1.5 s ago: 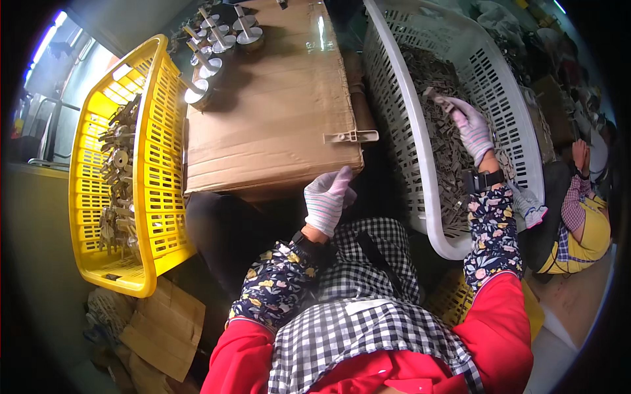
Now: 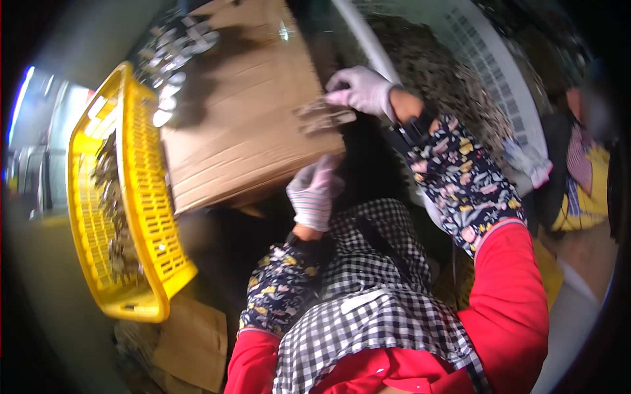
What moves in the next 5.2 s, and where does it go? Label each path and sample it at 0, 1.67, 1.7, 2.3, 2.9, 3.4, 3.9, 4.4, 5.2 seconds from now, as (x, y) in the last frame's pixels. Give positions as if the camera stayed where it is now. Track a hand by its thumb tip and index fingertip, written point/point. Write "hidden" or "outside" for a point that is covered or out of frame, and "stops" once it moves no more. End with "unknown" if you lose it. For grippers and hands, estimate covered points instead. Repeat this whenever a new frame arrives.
beige plastic clip piece: hidden hidden hidden hidden hidden hidden hidden (392, 56) (297, 72)
left hand: (327, 159)/(333, 166) (329, 161)/(336, 171) (328, 161)/(336, 171) (327, 163)/(334, 172) (319, 161)/(327, 177) (315, 159)/(321, 172) (306, 166)/(315, 179) (322, 162)/(331, 176) (329, 164)/(335, 174)
right hand: (330, 98)/(333, 87) (320, 79)/(317, 77) (319, 79)/(316, 77) (316, 84)/(313, 83) (309, 89)/(318, 77) (445, 125)/(447, 120) (420, 136)/(419, 136) (412, 55)/(407, 50) (310, 64)/(310, 64)

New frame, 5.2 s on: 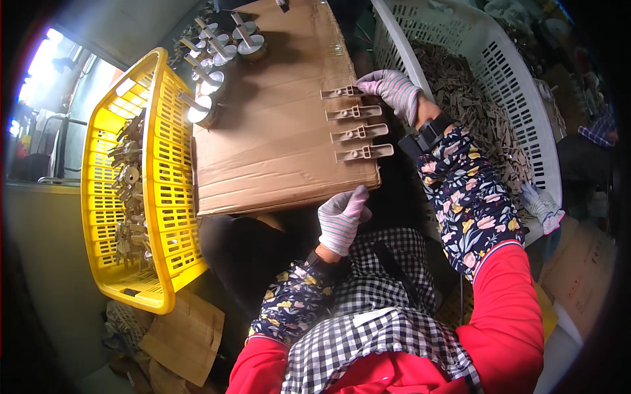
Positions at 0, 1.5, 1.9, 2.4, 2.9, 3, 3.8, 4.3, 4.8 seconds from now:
beige plastic clip piece: hidden hidden hidden (355, 67) (343, 74) stops
left hand: (364, 189)/(366, 199) (344, 185)/(346, 200) (358, 185)/(360, 196) (366, 191)/(368, 200) (367, 192)/(369, 201) unknown
right hand: (357, 85)/(357, 85) (451, 170)/(451, 162) (476, 151)/(474, 144) (371, 62)/(368, 61) (359, 69)/(356, 68) (358, 70)/(357, 69) (474, 87)/(475, 90) (448, 186)/(445, 174) (467, 179)/(464, 172)

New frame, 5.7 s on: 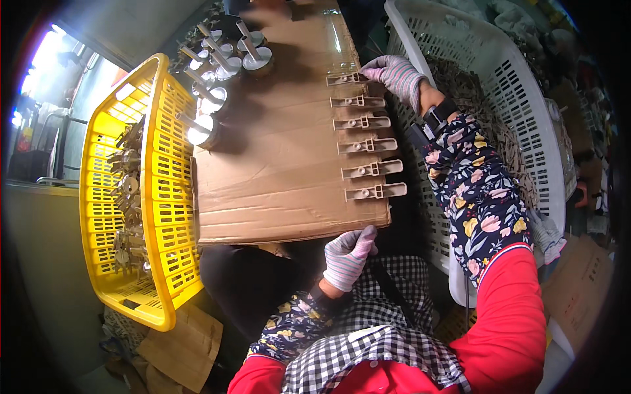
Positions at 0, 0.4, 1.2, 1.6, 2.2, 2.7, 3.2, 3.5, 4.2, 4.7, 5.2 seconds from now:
tape roll on metal spindle: (203, 131) (203, 131) (203, 131) (245, 167) (293, 189) (367, 169) (358, 174) (359, 178) (354, 178) (358, 159) (351, 153)
left hand: (372, 231)/(374, 236) (373, 231)/(375, 237) (370, 230)/(375, 233) (386, 227)/(386, 222) (373, 214)/(375, 211) (378, 216)/(384, 224) (383, 217)/(385, 221) (377, 202)/(385, 212) (354, 203)/(335, 160) (369, 175)/(350, 160) (356, 154)/(366, 152)
right hand: (362, 71)/(363, 72) (361, 74)/(363, 75) (208, 129)/(211, 101) (239, 173)/(234, 160) (311, 212)/(284, 170) (378, 186)/(368, 149) (381, 189)/(352, 159) (379, 205)/(351, 165) (366, 186)/(351, 162) (367, 141)/(358, 129) (367, 185)/(354, 123)

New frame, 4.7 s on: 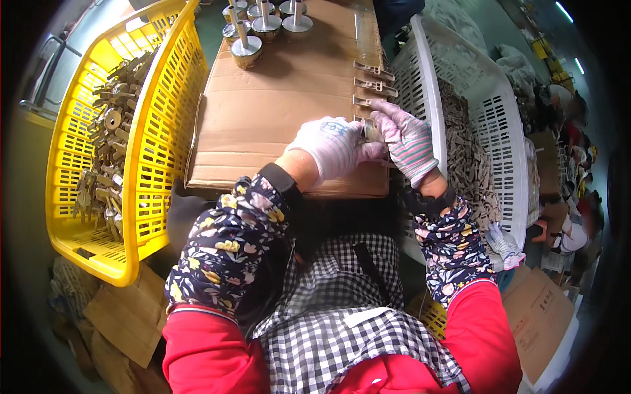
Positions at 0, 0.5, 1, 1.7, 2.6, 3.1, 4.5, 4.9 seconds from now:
tape roll on metal spindle: (370, 132) (364, 125) (369, 106) (363, 88) (360, 77) (358, 65) (370, 10) (359, 97)
left hand: (378, 146)/(359, 133) (369, 127)/(373, 130) (374, 109)/(354, 116) (363, 82)/(345, 96) (359, 75)/(347, 84) (362, 70)/(351, 73) (368, 3)/(355, 12) (357, 78)/(344, 99)
right hand: (381, 118)/(375, 107) (371, 157)/(375, 100) (374, 132)/(372, 101) (367, 111)/(369, 76) (364, 102)/(369, 77) (367, 89)/(369, 61) (374, 24)/(374, 13) (367, 121)/(365, 87)

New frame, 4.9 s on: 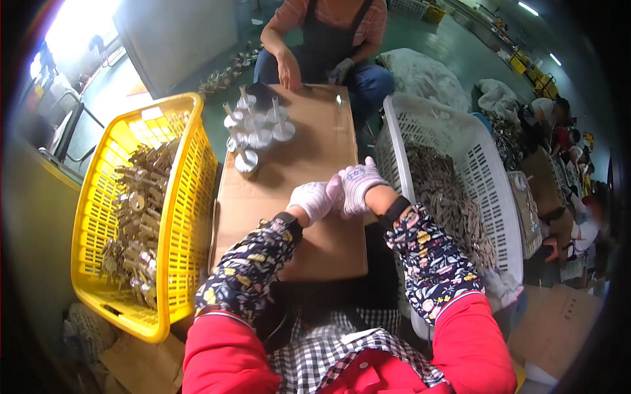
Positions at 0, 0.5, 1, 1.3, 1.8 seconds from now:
tape roll on metal spindle: (340, 194) (340, 205) (342, 174) (339, 157) (344, 136)
left hand: (337, 180)/(330, 196) (336, 190)/(330, 204) (342, 163)/(333, 174) (336, 142)/(329, 159) (339, 119)/(335, 136)
right hand: (348, 214)/(346, 183) (345, 230)/(351, 193) (352, 192)/(353, 178) (344, 178)/(345, 147) (349, 154)/(348, 137)

